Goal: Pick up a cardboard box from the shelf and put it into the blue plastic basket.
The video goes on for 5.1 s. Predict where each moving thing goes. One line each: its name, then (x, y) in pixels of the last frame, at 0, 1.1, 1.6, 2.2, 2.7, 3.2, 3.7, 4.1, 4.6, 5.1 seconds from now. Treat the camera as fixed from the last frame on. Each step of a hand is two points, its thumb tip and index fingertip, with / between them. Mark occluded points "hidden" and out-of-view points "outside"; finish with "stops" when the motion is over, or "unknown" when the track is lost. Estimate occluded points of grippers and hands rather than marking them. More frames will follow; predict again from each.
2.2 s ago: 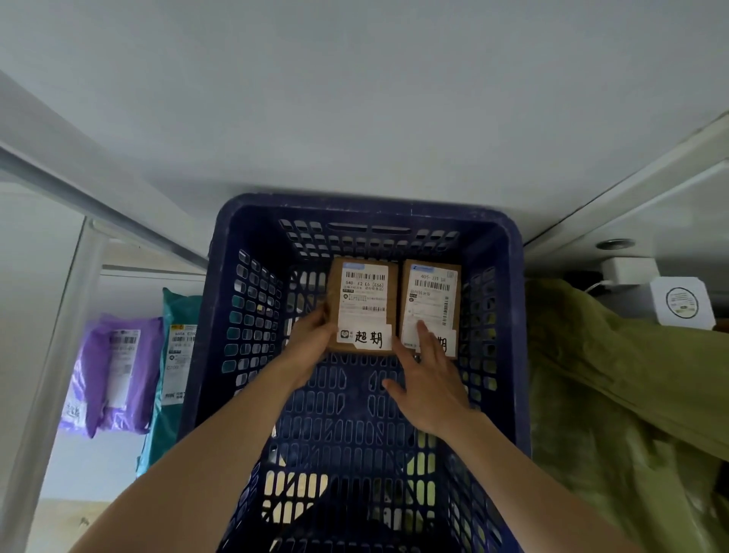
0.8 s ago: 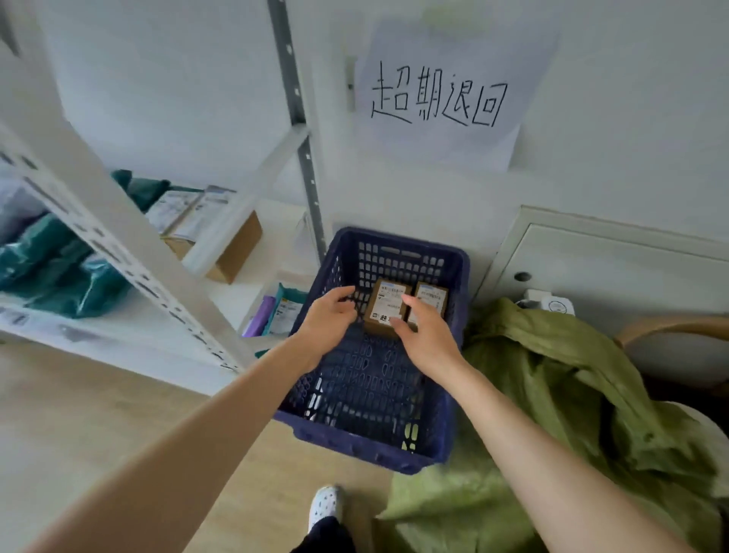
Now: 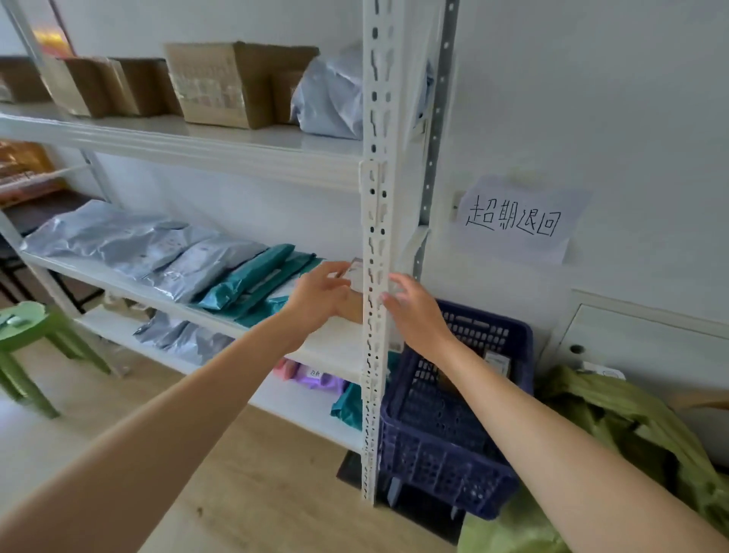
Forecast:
wide cardboard box with red handwriting: hidden (54, 78) (54, 78) (54, 78) (54, 78) (54, 78) (54, 78) (52, 76) (32, 76) outside
left hand: (346, 292)/(349, 267) (66, 150)/(74, 125) (4, 111)/(9, 88) outside outside (32, 47)/(40, 44) (49, 49)/(65, 53) (54, 53)/(71, 58) (29, 60)/(53, 74) outside/(23, 55)
right hand: (375, 290)/(382, 274) (120, 142)/(126, 123) (65, 110)/(66, 94) (10, 53)/(15, 39) (28, 28)/(31, 14) (46, 25)/(50, 14) (49, 40)/(62, 34) (54, 48)/(74, 42) (48, 60)/(54, 62) (15, 47)/(31, 44)

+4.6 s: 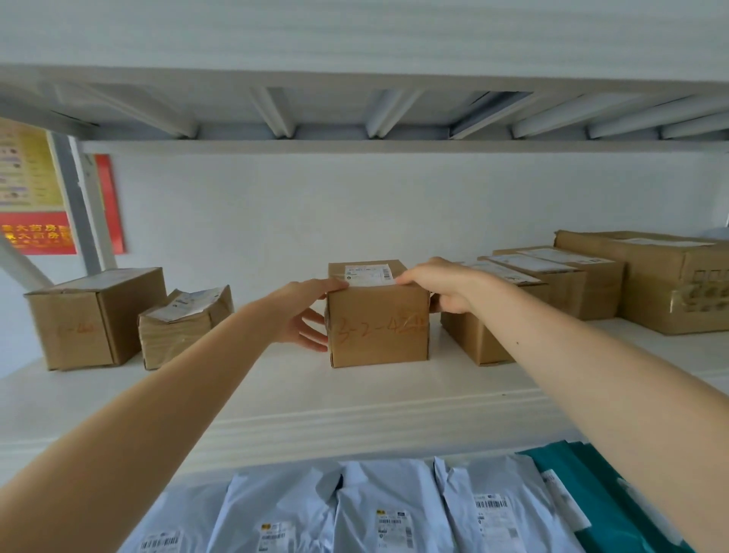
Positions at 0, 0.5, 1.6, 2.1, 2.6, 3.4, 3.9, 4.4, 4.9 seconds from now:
wide cardboard box with red handwriting: (377, 314) (366, 285) (320, 283) (304, 296) (288, 305) (269, 323) stops
small cardboard box with black characters on its label: (484, 325) (484, 325) (484, 325) (484, 325) (484, 325) (484, 325) (484, 325) (484, 325) (495, 313)
left hand: (348, 286)/(336, 298) (337, 283)/(321, 279) (298, 388)/(256, 281) (270, 368)/(247, 283) (261, 303)/(241, 292) (224, 292)/(227, 293) (265, 266)/(264, 236) (418, 253)/(411, 225) (491, 273)/(464, 269)
right hand: (397, 283)/(399, 283) (397, 274)/(390, 263) (377, 347)/(383, 282) (369, 345)/(361, 284) (328, 295)/(327, 287) (303, 285)/(297, 300) (335, 269)/(336, 269) (462, 233)/(455, 228) (548, 266)/(539, 253)

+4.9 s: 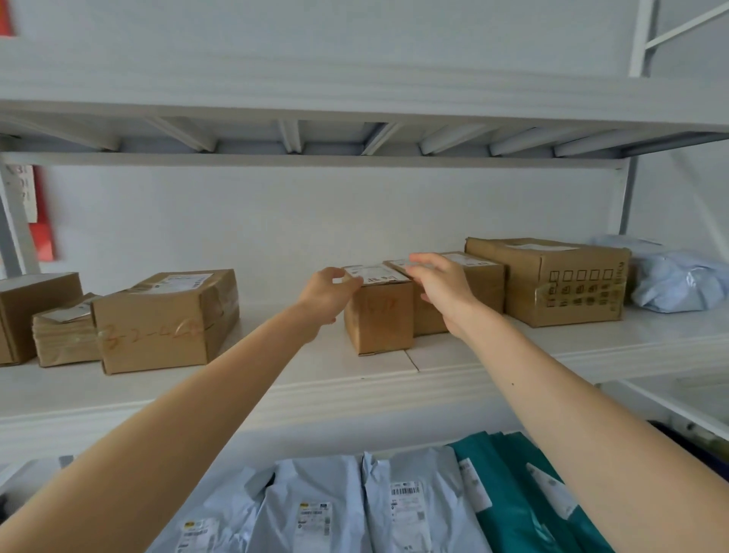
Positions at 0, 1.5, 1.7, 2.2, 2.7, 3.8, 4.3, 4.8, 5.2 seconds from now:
small cardboard box with black characters on its label: (378, 309) (382, 281) (376, 282) (384, 316) (533, 447) outside outside outside outside
left hand: (360, 273)/(346, 271) (368, 308)/(354, 278) (359, 320)/(343, 281) (353, 375)/(338, 308) (511, 524)/(480, 433) outside outside outside outside
right hand: (407, 267)/(405, 256) (407, 311)/(408, 270) (403, 321)/(404, 267) (418, 365)/(423, 297) (603, 533)/(604, 454) outside outside outside outside

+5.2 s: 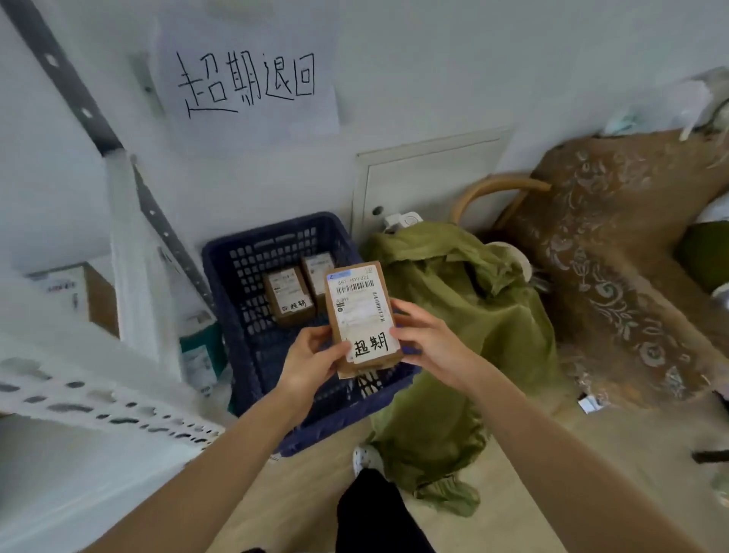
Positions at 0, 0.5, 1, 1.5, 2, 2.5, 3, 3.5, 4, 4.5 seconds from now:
small cardboard box with black characters on its label: (363, 318) (342, 298) (308, 315) (280, 334) (276, 339) (277, 337) (272, 330) (272, 329) (269, 326) (267, 325)
left hand: (348, 342)/(333, 330) (340, 319)/(324, 316) (312, 333)/(295, 332) (284, 349)/(268, 346) (283, 353)/(265, 351) (283, 352)/(266, 345) (278, 343)/(263, 334) (276, 341)/(265, 333) (274, 341)/(263, 326) (295, 361)/(267, 341)
right hand: (388, 333)/(382, 301) (365, 299)/(353, 282) (329, 315)/(318, 299) (299, 334)/(289, 322) (295, 350)/(284, 326) (306, 352)/(272, 341) (316, 351)/(277, 341) (318, 351)/(279, 344) (309, 361)/(277, 348) (298, 347)/(265, 336)

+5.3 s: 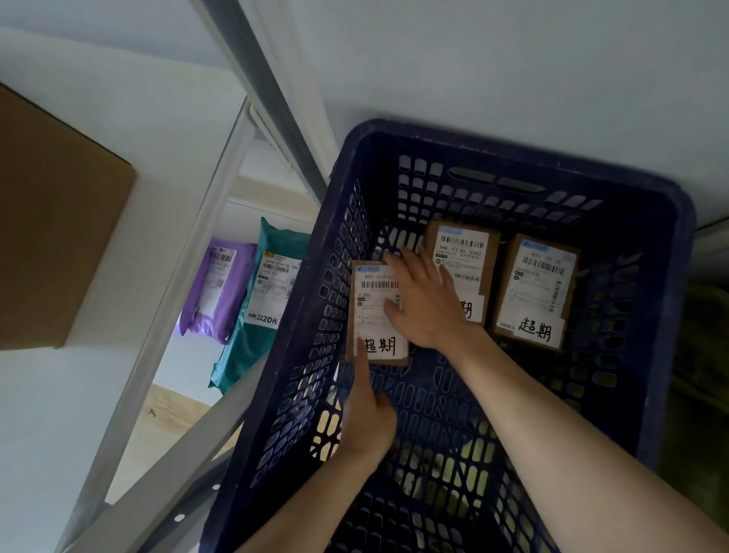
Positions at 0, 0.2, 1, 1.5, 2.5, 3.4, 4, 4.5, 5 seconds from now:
small cardboard box with black characters on its label: (378, 311) (379, 310) (383, 257) (391, 255) hidden hidden hidden hidden hidden
left hand: (378, 397)/(358, 336) (380, 390)/(366, 334) (385, 329)/(369, 278) (393, 340)/(381, 287) unknown
right hand: (385, 296)/(389, 246) (385, 291)/(391, 254) (403, 254)/(406, 212) (438, 280)/(433, 236) unknown

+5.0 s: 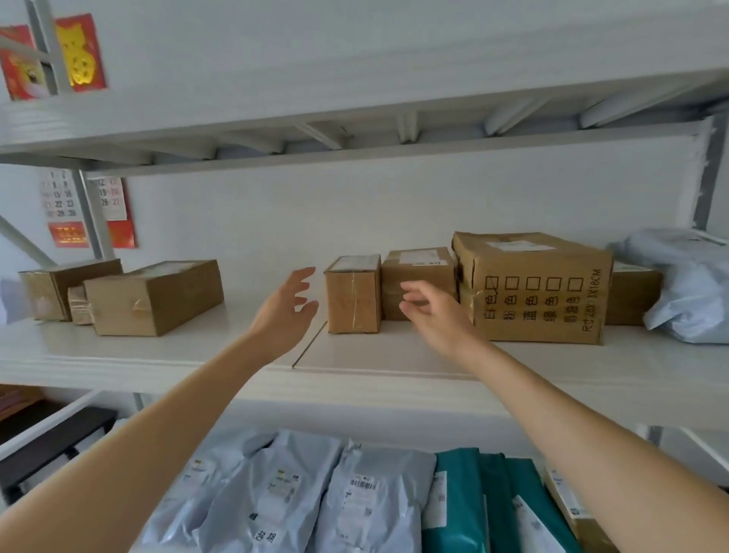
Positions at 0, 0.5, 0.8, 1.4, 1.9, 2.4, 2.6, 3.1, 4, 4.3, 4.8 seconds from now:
narrow taped cardboard box with white label: (353, 294) (353, 294) (348, 293) (309, 276) (271, 279) (262, 288) (256, 287) (216, 278) (190, 286) (195, 291) (196, 295)
left hand: (314, 298)/(314, 267) (320, 259)/(320, 262) (333, 264)/(335, 279) (293, 263)/(298, 257) (251, 293)/(257, 259) (239, 328)/(244, 271) (236, 336)/(237, 270) (206, 325)/(206, 259) (187, 275)/(195, 263) (193, 268)/(196, 266) (193, 248)/(191, 233)
right hand: (401, 300)/(399, 282) (375, 263)/(372, 267) (367, 267)/(367, 270) (322, 268)/(331, 252) (287, 298)/(304, 260) (289, 321)/(301, 263) (288, 326)/(294, 265) (255, 309)/(252, 254) (216, 274)/(223, 262) (211, 269)/(221, 264) (218, 257)/(229, 249)

